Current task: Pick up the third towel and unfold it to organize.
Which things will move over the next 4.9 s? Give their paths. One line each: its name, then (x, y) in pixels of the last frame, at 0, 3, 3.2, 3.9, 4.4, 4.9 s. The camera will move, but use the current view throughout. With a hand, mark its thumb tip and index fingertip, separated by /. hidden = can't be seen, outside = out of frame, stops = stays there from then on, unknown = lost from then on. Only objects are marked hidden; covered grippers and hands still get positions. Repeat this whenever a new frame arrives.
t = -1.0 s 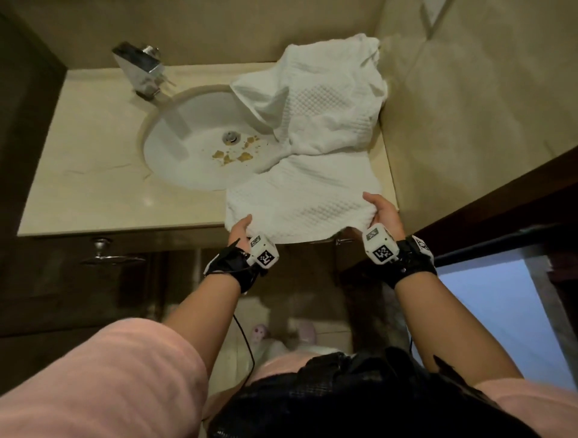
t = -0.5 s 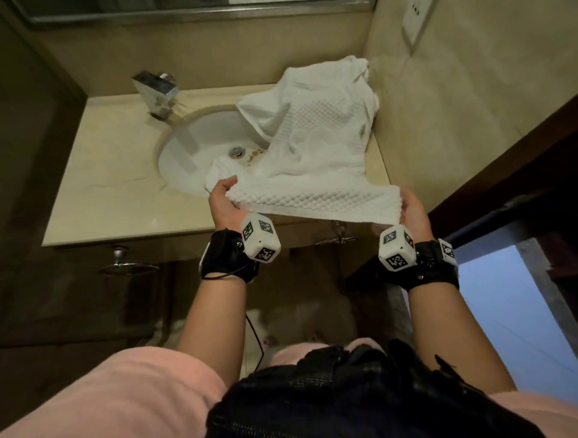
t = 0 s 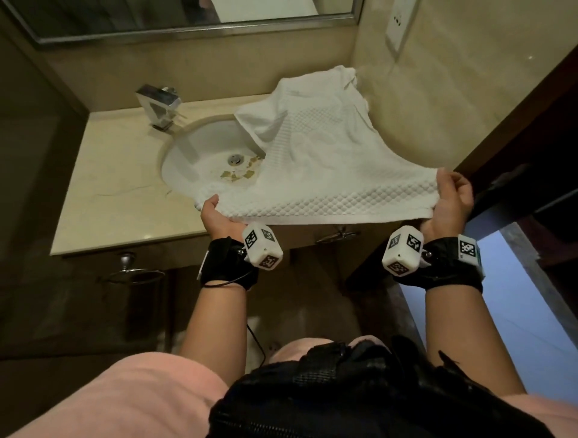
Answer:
white textured towel: (318, 158) (314, 170) (314, 170) (314, 170) (315, 174) (312, 162)
left hand: (229, 194)/(237, 193) (246, 196)/(247, 196) (244, 164)/(247, 162) (250, 127)/(252, 132) (243, 118)/(241, 113) (225, 89)/(224, 88)
right hand: (438, 172)/(444, 176) (359, 214)/(372, 216) (356, 163)/(355, 166) (345, 87)/(357, 89) (344, 76)/(353, 70) (351, 56)/(347, 46)

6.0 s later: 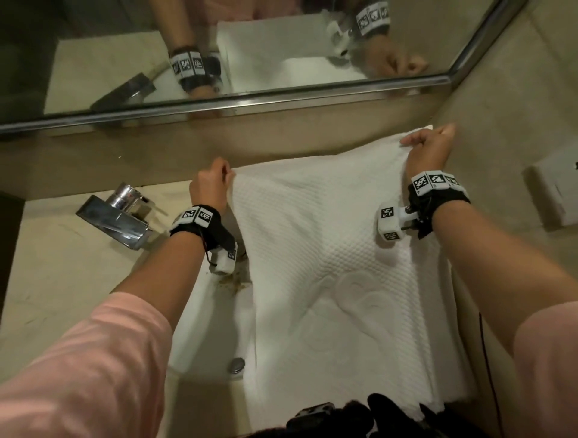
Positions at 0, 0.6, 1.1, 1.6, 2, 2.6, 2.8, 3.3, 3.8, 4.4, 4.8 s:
white textured towel: (345, 284) (347, 285) (344, 280) (344, 280) (344, 280) (345, 277) (346, 283) (349, 301) (350, 305) (347, 306) (349, 315)
left hand: (229, 170)/(225, 172) (224, 197)/(229, 183) (238, 233)/(237, 235) (246, 324)/(252, 326) outside/(240, 425) outside/(282, 431) outside outside outside outside outside
right hand: (412, 148)/(428, 134) (414, 161)/(412, 149) (419, 243)/(406, 229) (430, 347)/(424, 337) (435, 411)/(424, 402) (455, 418)/(446, 401) (457, 424)/(439, 416) outside outside outside outside

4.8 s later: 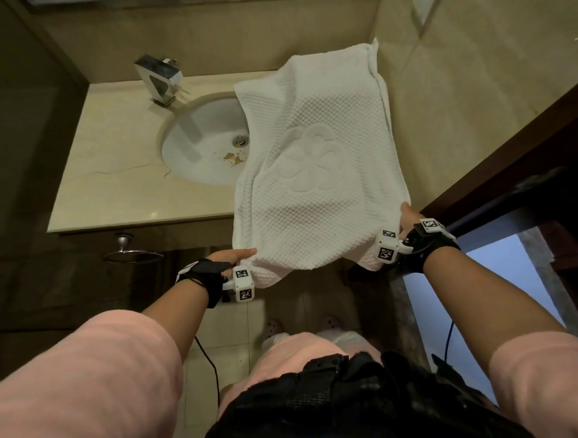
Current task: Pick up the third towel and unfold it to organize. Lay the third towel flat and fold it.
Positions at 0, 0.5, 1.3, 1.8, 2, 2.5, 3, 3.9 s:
white textured towel: (318, 161) (317, 166) (318, 171) (318, 173) (319, 166) (324, 145) (327, 143) (325, 140)
left hand: (261, 254)/(254, 258) (238, 231)/(242, 251) (243, 245)/(235, 262) (241, 256)/(244, 254) (253, 217)/(254, 221) (366, 212)/(357, 202) (382, 211)/(375, 202) (377, 209)/(382, 195)
right hand: (389, 207)/(398, 227) (389, 226)/(396, 236) (407, 244)/(412, 261) (395, 257)/(405, 259) (388, 241)/(388, 238) (369, 216)/(366, 205) (382, 212)/(381, 205) (390, 202)/(385, 197)

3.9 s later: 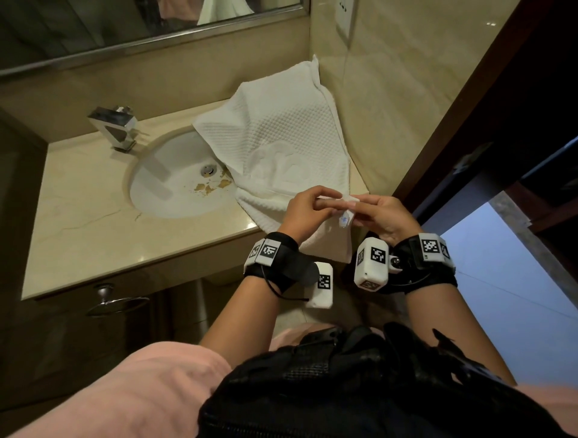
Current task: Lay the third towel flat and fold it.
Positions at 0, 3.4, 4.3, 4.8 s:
white textured towel: (284, 155) (290, 141) (295, 116) (300, 119)
left hand: (338, 212)/(339, 199) (223, 120)/(219, 129) (257, 21)/(258, 24) (303, 20)/(303, 27)
right hand: (349, 203)/(345, 199) (293, 82)/(295, 80) (303, 52)/(299, 51) (309, 34)/(305, 24)

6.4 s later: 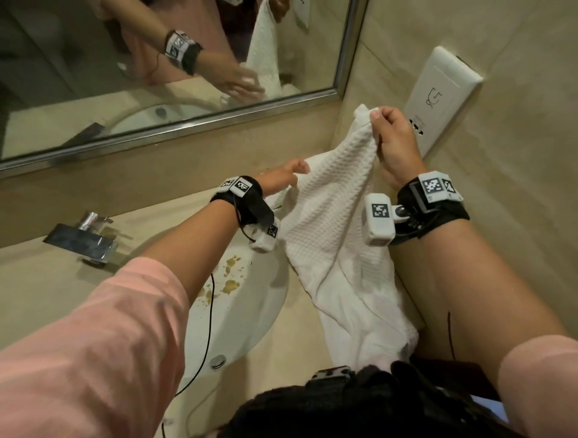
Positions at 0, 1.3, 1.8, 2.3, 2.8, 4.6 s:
white textured towel: (345, 248) (319, 224) (314, 243) (320, 257) stops
left hand: (291, 186)/(309, 176) (218, 123)/(234, 128) (228, 148)/(234, 158) (239, 178)/(242, 181) (248, 224)/(252, 226) (256, 249)/(255, 256)
right hand: (372, 116)/(371, 118) (347, 70)/(352, 73) (323, 110)/(327, 111) (327, 139)/(324, 133) (343, 191)/(339, 193) (370, 237)/(363, 238)

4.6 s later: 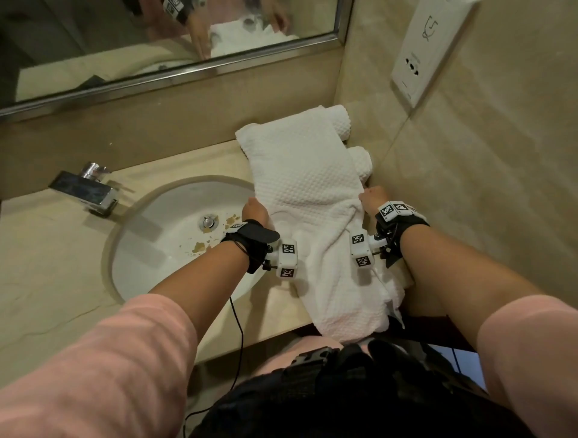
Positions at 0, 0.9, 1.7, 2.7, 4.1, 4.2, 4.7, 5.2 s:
left hand: (251, 205)/(251, 212) (305, 266)/(302, 266) (304, 285)/(301, 296) (300, 291)/(299, 301) (326, 298)/(328, 299) (331, 309)/(340, 312) (303, 306)/(301, 329) (286, 283)/(280, 296)
right hand: (364, 195)/(358, 197) (364, 244)/(369, 244) (366, 259)/(370, 274) (368, 274)/(374, 271) (403, 250)/(406, 265) (408, 246)/(406, 258) (399, 279)/(398, 275) (391, 280)/(392, 280)

